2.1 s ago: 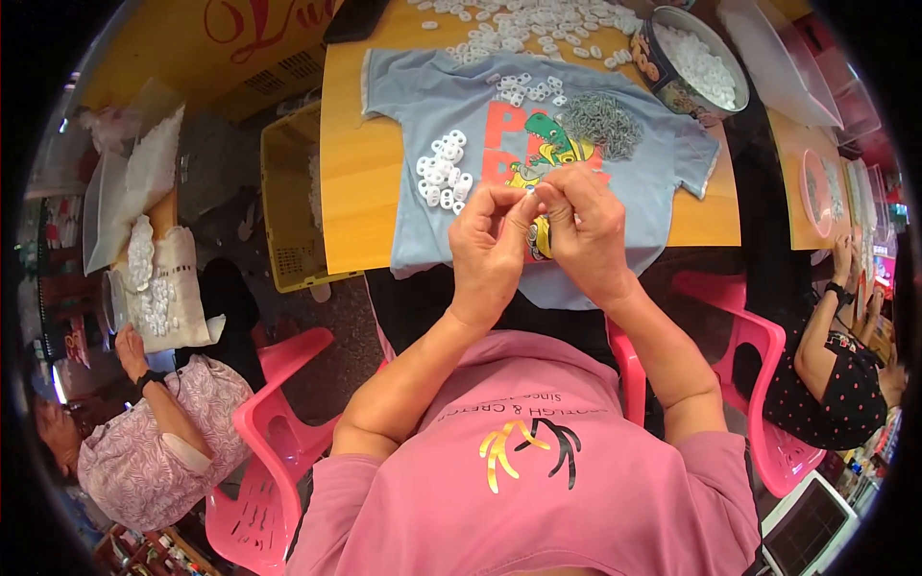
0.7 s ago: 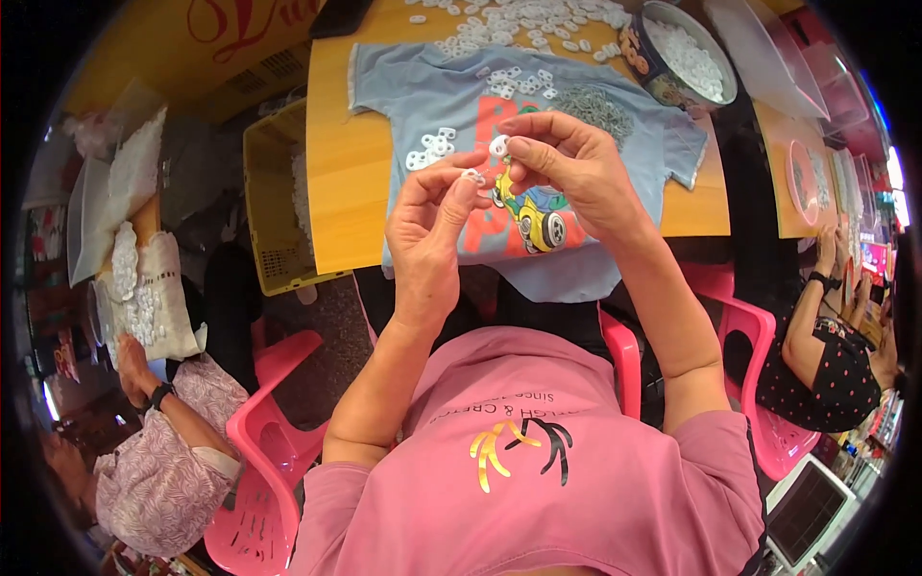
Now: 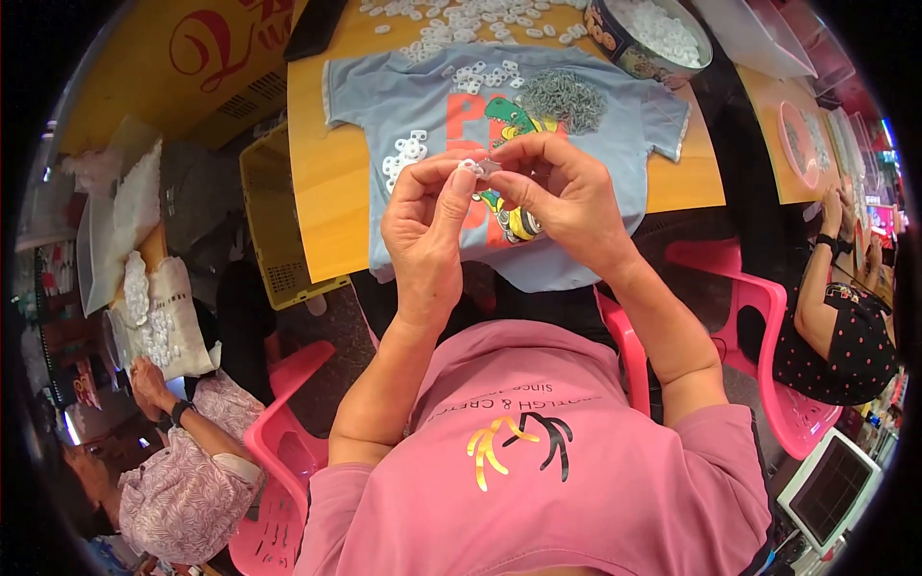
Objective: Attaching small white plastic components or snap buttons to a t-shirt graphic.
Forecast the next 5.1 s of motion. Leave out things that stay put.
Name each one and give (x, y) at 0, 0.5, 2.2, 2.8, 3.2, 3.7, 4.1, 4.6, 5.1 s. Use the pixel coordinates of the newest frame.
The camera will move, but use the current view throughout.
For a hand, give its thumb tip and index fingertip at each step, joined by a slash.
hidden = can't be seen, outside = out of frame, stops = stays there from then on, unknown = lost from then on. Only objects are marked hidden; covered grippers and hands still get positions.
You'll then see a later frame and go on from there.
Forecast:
white oval plastic shell: (490, 167) (495, 149) (486, 149) (478, 178) (490, 191) (469, 172) (257, 186) hidden hidden
left hand: (464, 175)/(466, 163) (471, 171)/(472, 164) (478, 173)/(476, 163) (468, 188)/(503, 157) (496, 206)/(520, 179) (470, 172)/(491, 159) (263, 180)/(246, 167) (355, 190)/(344, 166) (451, 188)/(453, 164)
right hand: (503, 179)/(495, 161) (511, 157)/(494, 139) (501, 156)/(489, 136) (500, 175)/(494, 106) (510, 193)/(503, 115) (496, 174)/(496, 116) (490, 156)/(478, 141) (447, 204)/(452, 189) (484, 96)/(491, 90)

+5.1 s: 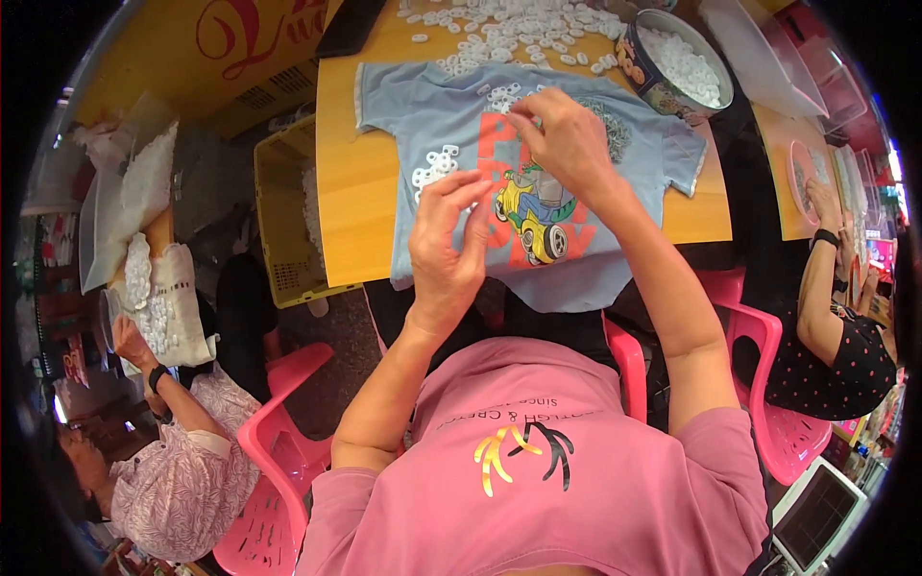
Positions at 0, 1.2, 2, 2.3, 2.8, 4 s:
small white plastic insert: hidden (533, 177) (544, 196) (537, 202) (547, 212) (538, 206)
left hand: (481, 206)/(486, 183) (529, 189)/(523, 184) (539, 207)/(540, 201) (536, 208)/(538, 209) (542, 217)/(539, 207) (532, 210)/(536, 199)
right hand: (516, 118)/(522, 112) (549, 182)/(539, 174) (557, 200)/(558, 189) (552, 212)/(553, 198) (559, 220)/(561, 203) (598, 172)/(596, 162)

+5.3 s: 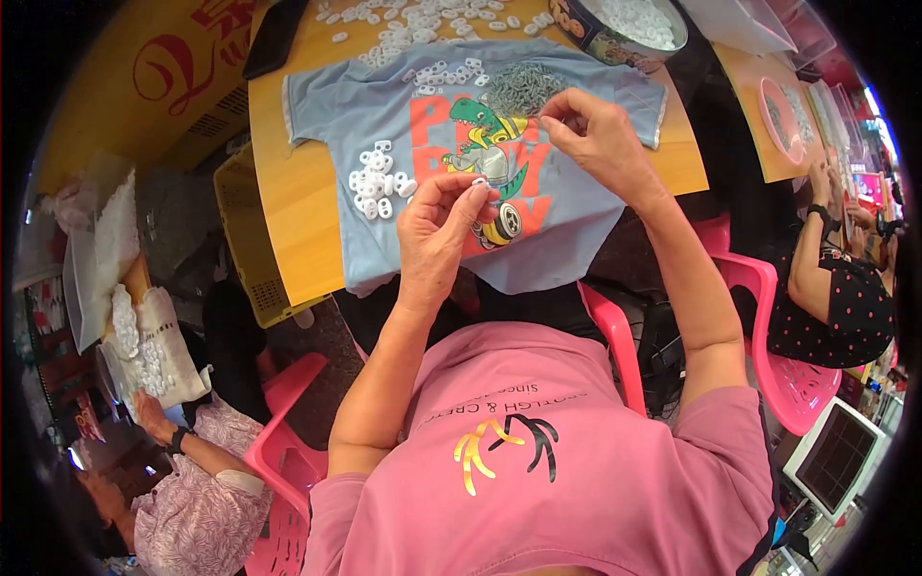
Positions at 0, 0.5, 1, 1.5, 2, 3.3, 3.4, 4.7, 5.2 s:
small white plastic insert: (480, 181) (479, 182) (478, 182) (478, 179) (476, 175) (494, 168) (493, 169) (482, 164) (488, 173)
left hand: (478, 190)/(478, 179) (477, 191)/(478, 178) (477, 191)/(478, 179) (477, 188)/(478, 177) (474, 183)/(476, 175) (494, 180)/(489, 171) (494, 180)/(489, 172) (483, 173)/(479, 171) (483, 179)/(483, 178)
right hand: (545, 124)/(550, 115) (603, 138)/(609, 133) (592, 166)/(596, 158) (603, 164)/(599, 154) (600, 170)/(601, 158) (519, 155)/(506, 162) (519, 155)/(506, 164) (501, 159)/(496, 169) (511, 175)/(509, 159)

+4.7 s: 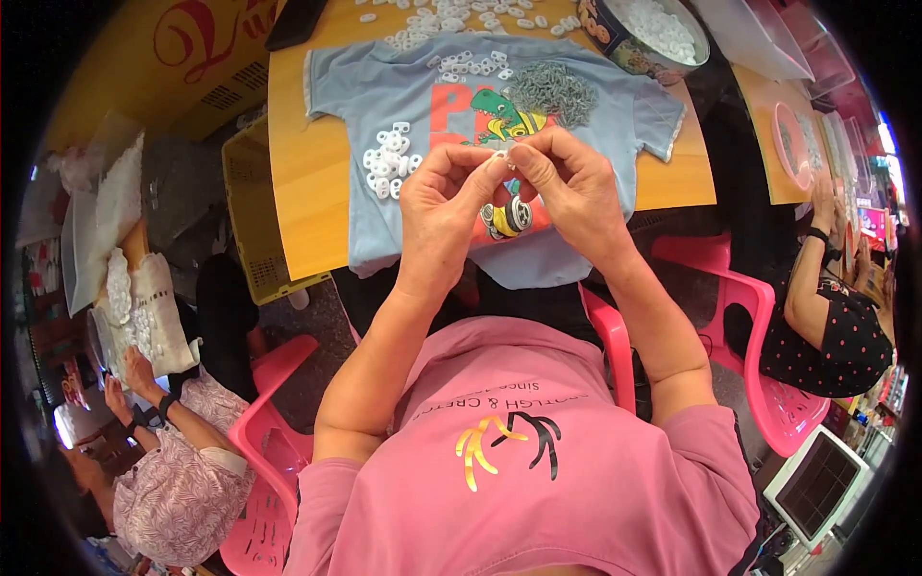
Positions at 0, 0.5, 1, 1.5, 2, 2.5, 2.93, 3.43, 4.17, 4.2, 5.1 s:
small white plastic insert: (501, 154) (507, 163) (512, 163) (514, 180) (442, 202) (370, 206) (423, 178) (434, 172) (451, 163) stops
white oval plastic shell: hidden hidden hidden hidden (430, 186) (431, 186) (453, 157) (468, 156) stops
left hand: (502, 162)/(498, 160) (502, 168)/(501, 167) (513, 170)/(509, 168) (508, 186)/(507, 185) (439, 210)/(439, 206) (366, 213)/(366, 208) (417, 185)/(418, 184) unknown
right hand: (521, 150)/(514, 161) (530, 167)/(528, 151) (526, 169)/(528, 163) (528, 183)/(532, 173) (465, 201)/(468, 195) (436, 190)/(441, 176) (470, 153)/(460, 145) (485, 159)/(478, 147) (497, 148)/(481, 143) (498, 148)/(481, 144) (490, 160)/(485, 142)

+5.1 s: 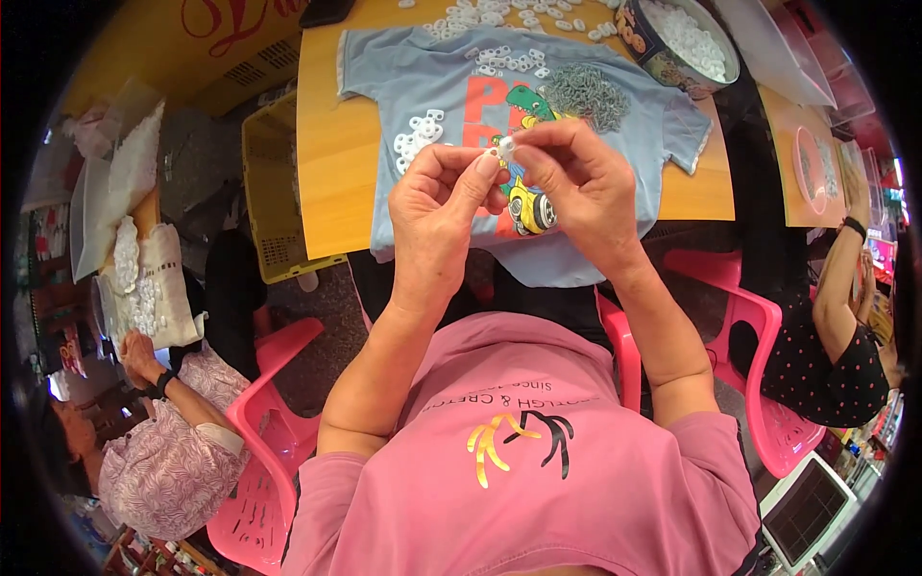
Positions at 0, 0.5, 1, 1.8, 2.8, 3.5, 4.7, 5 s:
small white plastic insert: (491, 153) (494, 155) (490, 155) hidden (487, 168) (491, 180) hidden hidden
white oval plastic shell: (507, 148) (501, 150) (497, 145) (497, 191) (494, 161) (525, 144) (513, 154) (512, 155)
left hand: (489, 158)/(489, 160) (491, 162)/(494, 162) (487, 164)/(488, 160) (504, 208)/(530, 182) (482, 173)/(486, 172) (477, 176)/(489, 191) (492, 170)/(502, 188) (491, 170)/(500, 188)
right hand: (525, 155)/(521, 138) (517, 161)/(515, 147) (514, 149)/(510, 138) (517, 188)/(515, 112) (510, 169)/(500, 142) (545, 147)/(532, 125) (528, 151)/(512, 138) unknown

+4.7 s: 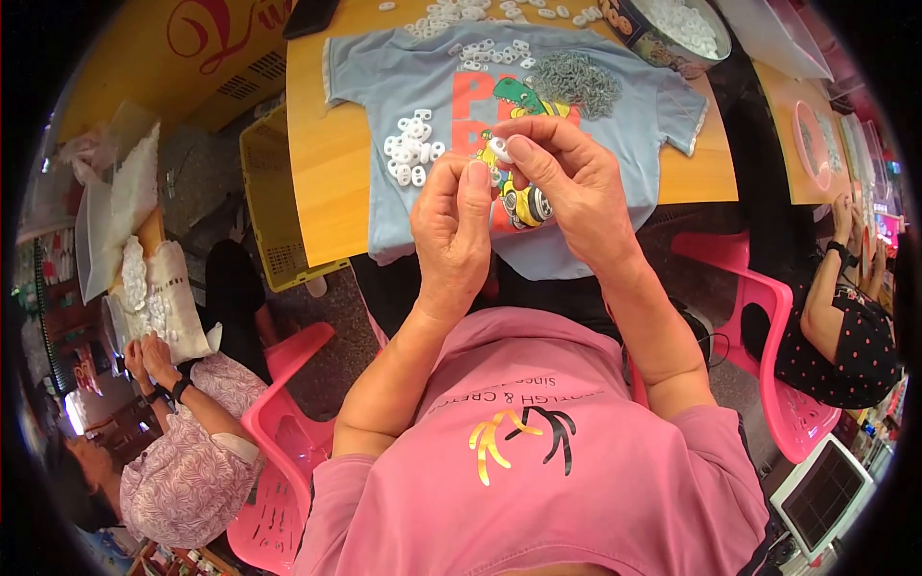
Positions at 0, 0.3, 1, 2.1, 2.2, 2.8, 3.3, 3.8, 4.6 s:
white oval plastic shell: (500, 148) (499, 149) (495, 152) (488, 160) (491, 158) (481, 191) (288, 168) hidden hidden
left hand: (480, 166)/(492, 183) (478, 167)/(490, 184) (479, 164)/(491, 181) (468, 165)/(484, 176) (457, 166)/(481, 162) (487, 203)/(524, 183) (316, 162)/(297, 139) (358, 173)/(338, 142) (420, 170)/(418, 145)

